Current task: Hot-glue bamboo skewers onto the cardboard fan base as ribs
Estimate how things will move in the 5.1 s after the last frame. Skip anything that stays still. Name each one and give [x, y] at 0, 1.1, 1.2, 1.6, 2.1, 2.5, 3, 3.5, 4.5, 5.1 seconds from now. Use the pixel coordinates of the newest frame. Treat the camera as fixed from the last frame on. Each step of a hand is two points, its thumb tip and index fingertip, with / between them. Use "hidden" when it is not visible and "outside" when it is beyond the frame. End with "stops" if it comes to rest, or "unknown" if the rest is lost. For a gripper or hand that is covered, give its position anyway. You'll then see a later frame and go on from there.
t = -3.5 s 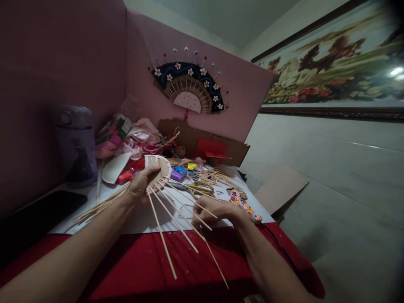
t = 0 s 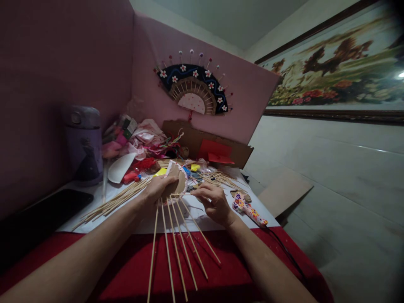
bamboo skewer: [197, 194] [196, 195] [196, 194] [195, 196] [198, 186] [205, 178] [208, 184] [215, 186] [204, 202] [204, 202]
right hand: [197, 196]/[189, 196] [198, 197]/[189, 197] [197, 198]/[189, 197] [196, 201]/[186, 202] [201, 190]/[194, 185] [206, 185]/[201, 178] [212, 183]/[208, 182] [210, 183]/[206, 180] [193, 203]/[185, 200] [193, 203]/[185, 200]

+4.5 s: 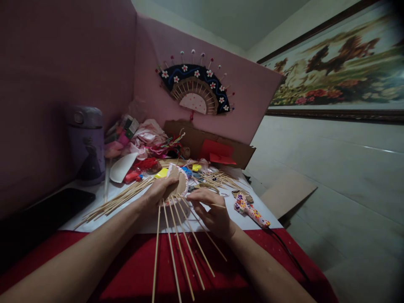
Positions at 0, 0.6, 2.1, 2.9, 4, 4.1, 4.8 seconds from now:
bamboo skewer: [206, 202] [205, 202] [206, 192] stops
right hand: [195, 203]/[187, 200] [195, 203]/[186, 200] [196, 190]/[192, 193] stops

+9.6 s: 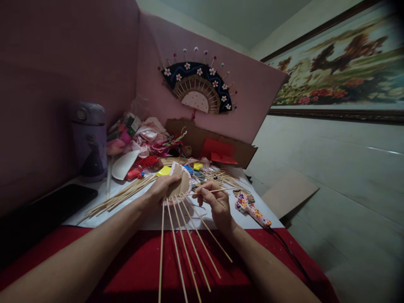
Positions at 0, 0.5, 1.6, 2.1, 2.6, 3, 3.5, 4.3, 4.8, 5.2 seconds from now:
cardboard fan base with skewer ribs: [182, 185] [182, 185] [182, 185] [182, 185] [183, 185] [183, 185] [183, 185] [177, 179] [175, 177] [173, 174]
bamboo skewer: [211, 192] [211, 191] [211, 191] [213, 191] [211, 190] [210, 188] [209, 190] [219, 183] [225, 182] [217, 181]
left hand: [183, 177]/[185, 181] [184, 177]/[185, 182] [183, 177]/[185, 181] [183, 177]/[186, 182] [183, 178]/[186, 182] [183, 178]/[186, 182] [183, 178]/[186, 182] [175, 172]/[179, 175] [173, 170]/[180, 170] [171, 166]/[178, 166]
right hand: [203, 189]/[199, 194] [202, 189]/[198, 195] [202, 189]/[199, 194] [200, 190]/[197, 196] [202, 189]/[197, 194] [207, 185]/[204, 189] [204, 187]/[201, 192] [210, 178]/[207, 182] [223, 186]/[218, 184] [212, 186]/[205, 181]

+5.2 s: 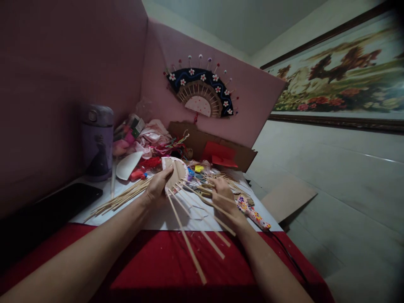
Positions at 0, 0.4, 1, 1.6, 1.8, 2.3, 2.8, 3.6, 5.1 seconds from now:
cardboard fan base with skewer ribs: [177, 175] [175, 169] [172, 167] [180, 174] [181, 174] [178, 176] [184, 178] [184, 180] [180, 176]
bamboo skewer: [218, 183] [217, 191] [218, 189] [223, 180] [225, 182] [211, 185] [205, 186] [207, 185] hidden
left hand: [175, 168]/[182, 168] [174, 168]/[177, 162] [171, 166]/[173, 161] [179, 172]/[184, 171] [178, 172]/[185, 171] [177, 172]/[185, 172] [181, 172]/[187, 174] [182, 172]/[187, 174] [178, 170]/[184, 169]
right hand: [214, 188]/[207, 183] [195, 195]/[190, 187] [198, 190]/[192, 189] [199, 190]/[193, 193] [199, 189]/[194, 191] [200, 189]/[196, 192] [200, 189]/[196, 191] [205, 185]/[201, 188] [248, 216]/[252, 210]

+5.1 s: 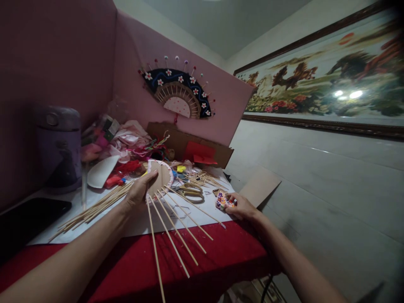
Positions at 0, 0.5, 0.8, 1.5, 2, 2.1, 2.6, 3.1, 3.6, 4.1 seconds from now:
cardboard fan base with skewer ribs: [162, 179] [161, 180] [166, 184] [172, 191] stops
floral hot glue gun: [226, 203] [231, 196] [236, 184] [199, 201] [194, 208] [194, 208] [194, 208] [193, 208] [195, 208] [197, 206]
left hand: [159, 174]/[165, 172] [159, 174]/[165, 174] [163, 176]/[167, 178] [172, 182]/[175, 188] [176, 184]/[174, 190] stops
right hand: [227, 209]/[230, 203] [230, 195]/[233, 196] [237, 185]/[234, 190] [193, 213]/[192, 212] [186, 218]/[183, 217] [186, 219]/[184, 219] [186, 221]/[182, 219] [187, 221]/[183, 220] [189, 221]/[186, 220] [190, 220]/[188, 219]

